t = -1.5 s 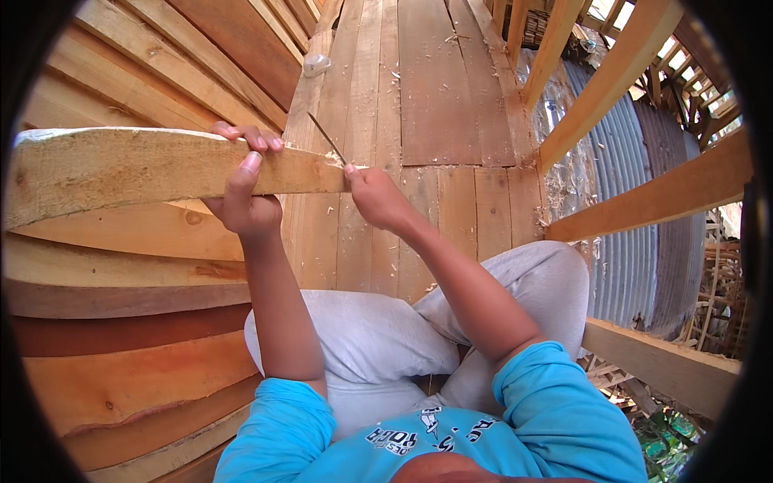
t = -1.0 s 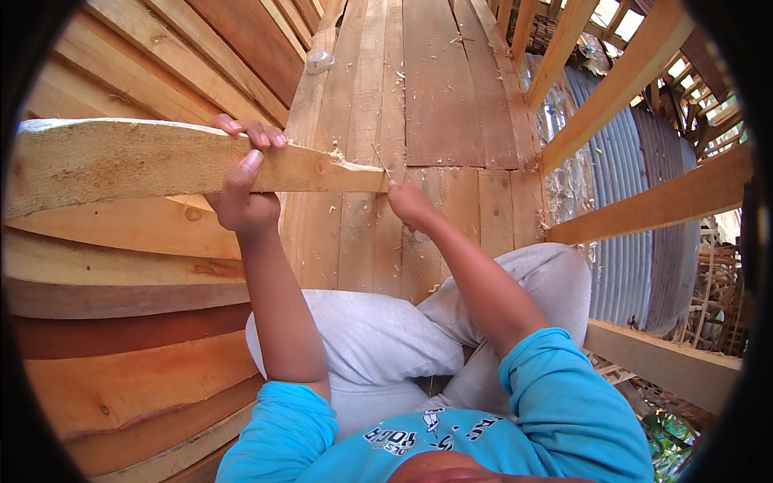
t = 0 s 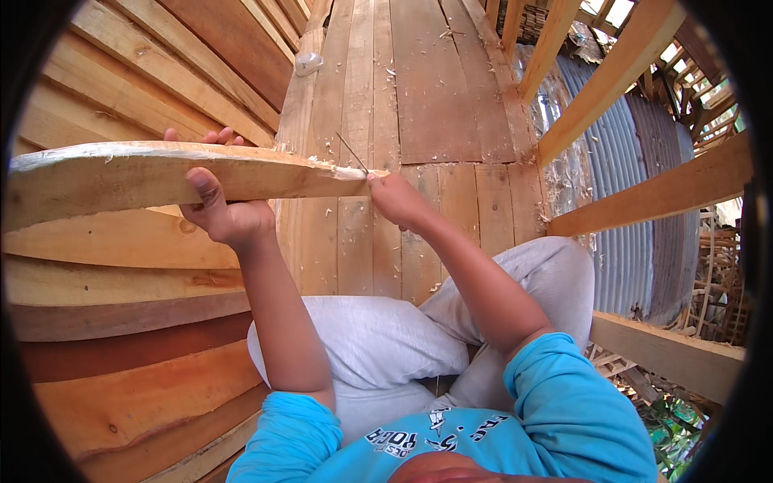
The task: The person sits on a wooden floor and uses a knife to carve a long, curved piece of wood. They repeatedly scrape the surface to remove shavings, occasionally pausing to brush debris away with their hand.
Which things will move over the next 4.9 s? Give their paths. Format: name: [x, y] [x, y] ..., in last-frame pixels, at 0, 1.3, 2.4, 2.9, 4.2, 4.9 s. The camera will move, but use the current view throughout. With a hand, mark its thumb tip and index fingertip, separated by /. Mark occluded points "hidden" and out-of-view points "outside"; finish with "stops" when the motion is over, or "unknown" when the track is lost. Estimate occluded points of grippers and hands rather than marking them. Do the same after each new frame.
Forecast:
long wooden plank: [179, 173] [181, 181] [191, 187] [197, 183] stops
thin-bladed knife: [360, 163] [331, 179] [341, 177] [352, 172] [384, 172] [368, 164]
left hand: [188, 173]/[180, 136] [215, 138]/[197, 145] [213, 139]/[191, 156] [216, 138]/[185, 153] [216, 138]/[187, 156] [220, 142]/[196, 153]
right hand: [370, 175]/[377, 204] [353, 180]/[361, 205] [352, 180]/[364, 208] [363, 179]/[372, 206] [387, 178]/[392, 202] [373, 175]/[381, 201]

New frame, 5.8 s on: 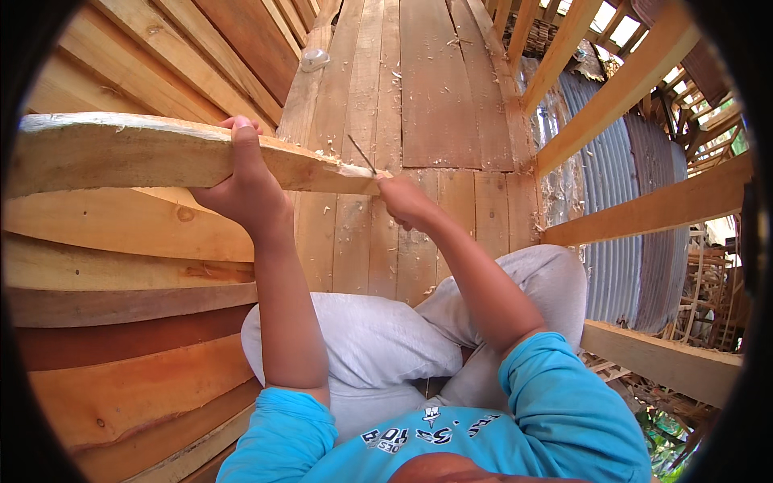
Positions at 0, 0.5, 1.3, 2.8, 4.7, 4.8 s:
long wooden plank: [191, 155] [188, 152] [183, 154] [158, 162] [187, 142] [188, 132]
thin-bladed knife: [368, 163] [341, 156] [338, 152] [335, 164] [348, 158] [380, 155]
left hand: [245, 115]/[223, 119] [236, 116]/[223, 120] [264, 148]/[243, 119] [270, 163]/[249, 128] [242, 161]/[236, 115] [247, 154]/[241, 107]
right hand: [384, 175]/[394, 199] [362, 176]/[374, 207] [353, 171]/[366, 202] [352, 170]/[357, 191] [370, 174]/[375, 199] [389, 170]/[392, 193]

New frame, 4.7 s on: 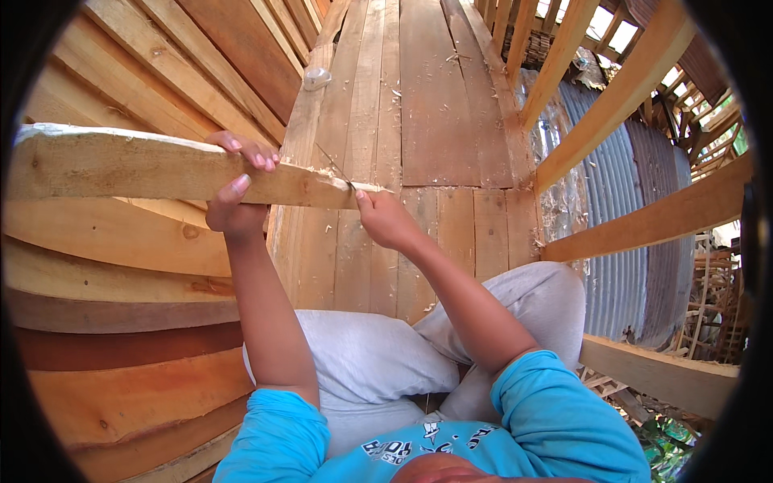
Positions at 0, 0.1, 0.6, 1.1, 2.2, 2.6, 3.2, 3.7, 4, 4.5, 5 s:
long wooden plank: [187, 169] [187, 160] [188, 177] [201, 165] [201, 163] [202, 173] [190, 162] [167, 140] [178, 153] [197, 144] [195, 166]
thin-bladed knife: [345, 179] [377, 175] [351, 182] [360, 169] [374, 176] [375, 176] [402, 191] [361, 175] [360, 180] [356, 180] [351, 180]
left hand: [239, 187]/[232, 142] [242, 180]/[236, 135] [234, 195]/[231, 146] [235, 187]/[232, 134] [245, 180]/[232, 133] [257, 196]/[249, 140] [263, 188]/[252, 142] [238, 183]/[230, 123] [234, 150]/[240, 138] [228, 127]/[238, 133] [217, 128]/[219, 141]
right hand: [367, 194]/[372, 218] [386, 190]/[389, 212] [372, 195]/[377, 218] [368, 182]/[375, 216] [377, 189]/[380, 219] [379, 187]/[384, 215] [393, 192]/[395, 212] [380, 192]/[384, 214] [374, 194]/[375, 215] [396, 200]/[400, 216] [367, 192]/[372, 214]

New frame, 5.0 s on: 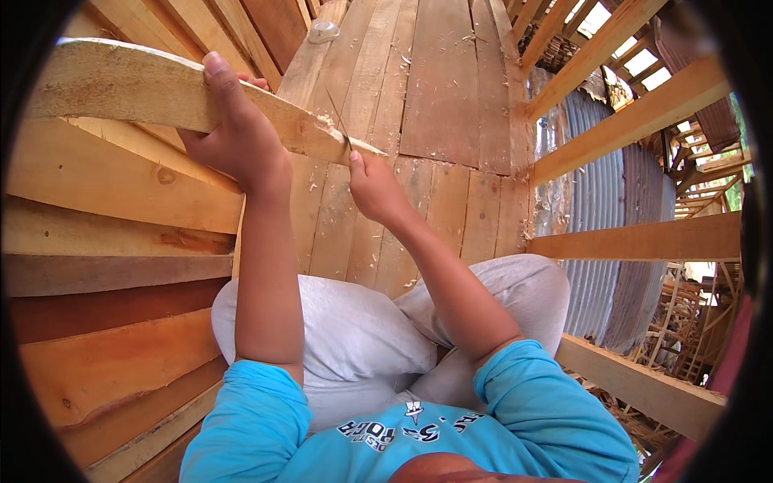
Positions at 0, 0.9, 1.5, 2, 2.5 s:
thin-bladed knife: [347, 138] [367, 136] [368, 145] [362, 144] [355, 144]

